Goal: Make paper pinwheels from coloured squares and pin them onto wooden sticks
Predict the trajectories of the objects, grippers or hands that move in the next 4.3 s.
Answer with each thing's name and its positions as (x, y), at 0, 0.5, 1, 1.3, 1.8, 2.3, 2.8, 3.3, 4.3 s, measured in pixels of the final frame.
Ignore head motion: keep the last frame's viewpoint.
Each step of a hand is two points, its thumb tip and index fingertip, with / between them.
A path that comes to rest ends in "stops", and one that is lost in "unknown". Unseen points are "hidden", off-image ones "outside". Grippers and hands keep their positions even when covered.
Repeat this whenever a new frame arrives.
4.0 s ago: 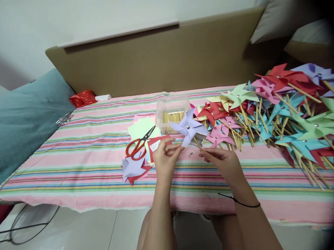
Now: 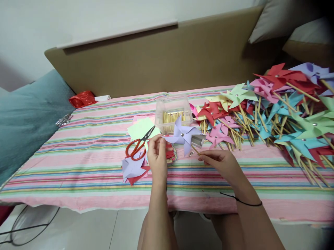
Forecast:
purple paper pinwheel on a stick: (183, 135) (188, 128) stops
left hand: (164, 139)/(163, 136) (178, 143)/(177, 142) (184, 146)/(177, 141) (182, 145)/(174, 138) (181, 145)/(173, 141) (181, 146)/(174, 144) (180, 145)/(173, 144) (181, 145)/(172, 140) (181, 146)/(170, 139)
right hand: (200, 156)/(198, 156) (203, 152)/(201, 152) stops

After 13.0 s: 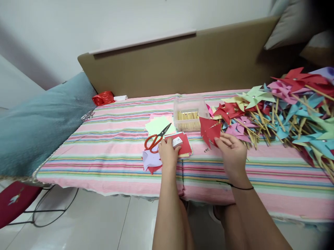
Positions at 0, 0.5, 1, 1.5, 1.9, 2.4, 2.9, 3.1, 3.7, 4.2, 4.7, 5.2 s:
red paper square with diagonal cuts: (210, 131) (231, 160) (236, 163) (235, 164) (236, 166) (286, 208) hidden hidden hidden hidden hidden hidden
left hand: (180, 146)/(173, 140) (186, 150)/(174, 139) (181, 154)/(181, 151) (180, 148)/(179, 151) (182, 151)/(181, 151) (206, 176)/(206, 179) unknown
right hand: (215, 138)/(217, 135) (240, 169)/(242, 165) (245, 170)/(247, 166) (244, 171)/(245, 166) (244, 172)/(245, 168) (277, 213)/(279, 201) outside unknown

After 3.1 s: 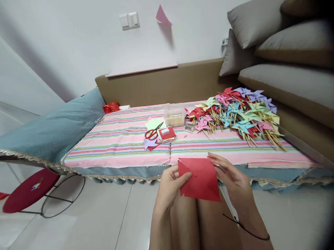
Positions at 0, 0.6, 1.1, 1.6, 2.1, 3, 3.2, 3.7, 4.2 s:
red paper square with diagonal cuts: (199, 178) (206, 174) (200, 166) (194, 166) (191, 167) (196, 167) (195, 167) stops
left hand: (193, 172)/(194, 169) (172, 156)/(185, 161) (196, 164)/(194, 157) (194, 164)/(189, 157) (192, 165)/(187, 160) (199, 171)/(193, 159) (194, 165)/(190, 159) (194, 167)/(189, 161) (193, 166)/(185, 160)
right hand: (217, 168)/(211, 164) (216, 173)/(214, 174) (215, 168)/(214, 173) (210, 171)/(205, 164) (203, 173)/(201, 171) (201, 166)/(204, 162) (200, 166)/(203, 161) (199, 167)/(201, 161) (196, 165)/(205, 154)

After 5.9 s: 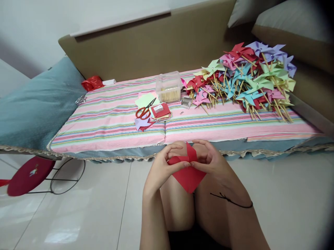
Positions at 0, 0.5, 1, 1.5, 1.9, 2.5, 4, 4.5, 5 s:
red paper square with diagonal cuts: (188, 169) (187, 166) (186, 160) (186, 160) (186, 159) stops
left hand: (190, 163)/(184, 149) (188, 160)/(181, 152) (182, 151)/(173, 140) (187, 151)/(173, 140) (187, 151)/(174, 140) (186, 150)/(173, 140) (185, 150)/(171, 139) (186, 151)/(172, 140) (187, 153)/(174, 140)

